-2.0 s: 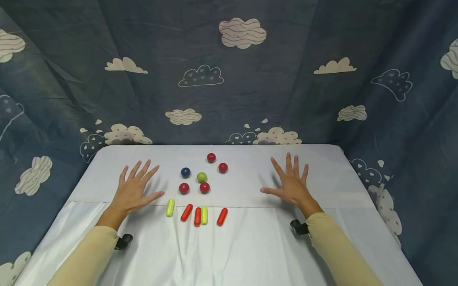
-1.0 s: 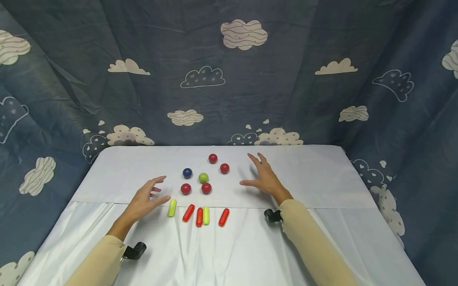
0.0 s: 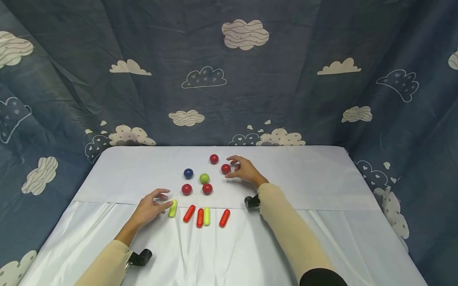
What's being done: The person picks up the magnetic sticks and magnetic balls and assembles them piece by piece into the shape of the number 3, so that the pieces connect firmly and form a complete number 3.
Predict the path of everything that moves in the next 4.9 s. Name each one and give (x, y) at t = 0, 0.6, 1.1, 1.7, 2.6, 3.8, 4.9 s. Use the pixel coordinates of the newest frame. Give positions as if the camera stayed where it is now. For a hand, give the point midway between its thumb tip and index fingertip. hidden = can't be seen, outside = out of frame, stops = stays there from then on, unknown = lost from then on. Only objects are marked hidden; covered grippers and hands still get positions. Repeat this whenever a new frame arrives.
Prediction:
yellow magnetic stick: (173, 208) (173, 208) (172, 208) (172, 208) (170, 208) (212, 240) (214, 243)
left hand: (178, 196) (182, 201) (182, 204) (182, 204) (181, 205) (223, 241) (225, 243)

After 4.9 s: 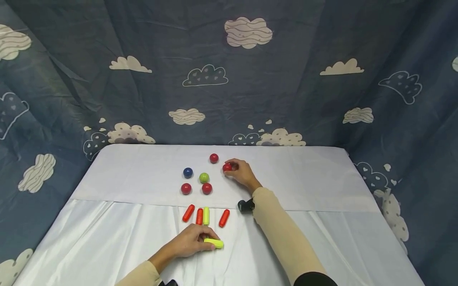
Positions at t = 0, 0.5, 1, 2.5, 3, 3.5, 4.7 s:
red magnetic ball: (227, 168) (230, 173) (240, 190) (233, 238) stops
right hand: (231, 167) (236, 173) (245, 190) (240, 238) stops

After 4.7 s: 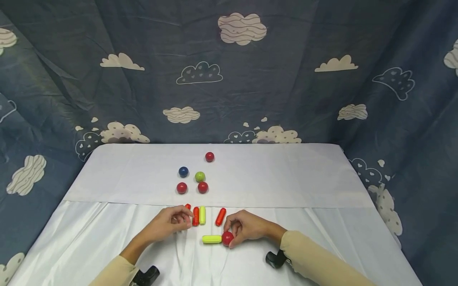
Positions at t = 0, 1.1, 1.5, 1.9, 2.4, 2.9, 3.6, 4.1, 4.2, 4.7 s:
red magnetic ball: (182, 188) (182, 188) (182, 188) (179, 189) (176, 189) (170, 188) (175, 209) (186, 232) (188, 234) (194, 238)
left hand: (199, 219) (188, 185) (189, 187) (189, 187) (189, 186) (185, 186) (187, 209) (197, 232) (198, 235) (205, 239)

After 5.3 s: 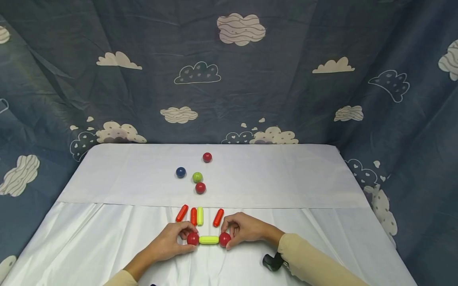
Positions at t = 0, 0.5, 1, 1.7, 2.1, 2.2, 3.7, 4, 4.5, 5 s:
red magnetic stick: (218, 218) (218, 218) (218, 218) (218, 218) (218, 218) (218, 218) (218, 216) (223, 214) (225, 215) (227, 220)
left hand: (205, 240) (206, 238) (215, 238) (220, 239) stops
right hand: (231, 240) (231, 240) (231, 240) (231, 240) (230, 238) (229, 234) (222, 217) (224, 209) (227, 210) (231, 215)

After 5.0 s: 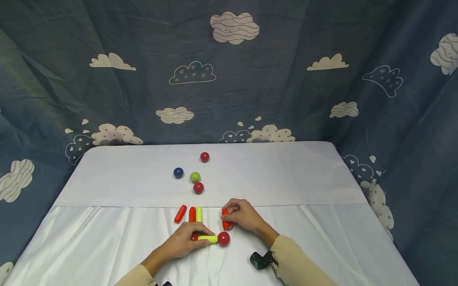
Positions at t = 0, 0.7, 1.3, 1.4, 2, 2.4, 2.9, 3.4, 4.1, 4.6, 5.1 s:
red magnetic ball: (205, 157) (205, 157) (205, 157) (205, 157) (205, 157) (205, 157) (204, 158) (208, 164) (223, 186) (224, 199) (224, 204)
right hand: (229, 214) (227, 216) (228, 202) (228, 193) (218, 163) (214, 156) (208, 159) (211, 164) (226, 184) (228, 197) (226, 202)

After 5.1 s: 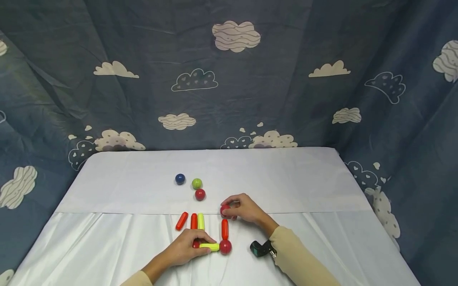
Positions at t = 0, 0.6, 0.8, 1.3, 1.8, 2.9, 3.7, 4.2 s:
yellow magnetic stick: (201, 222) (201, 222) (201, 222) (201, 222) (201, 222) (204, 221) (210, 204) (219, 190)
right hand: (228, 209) (228, 212) (228, 212) (228, 211) (220, 212) (212, 218) (218, 205) (224, 189)

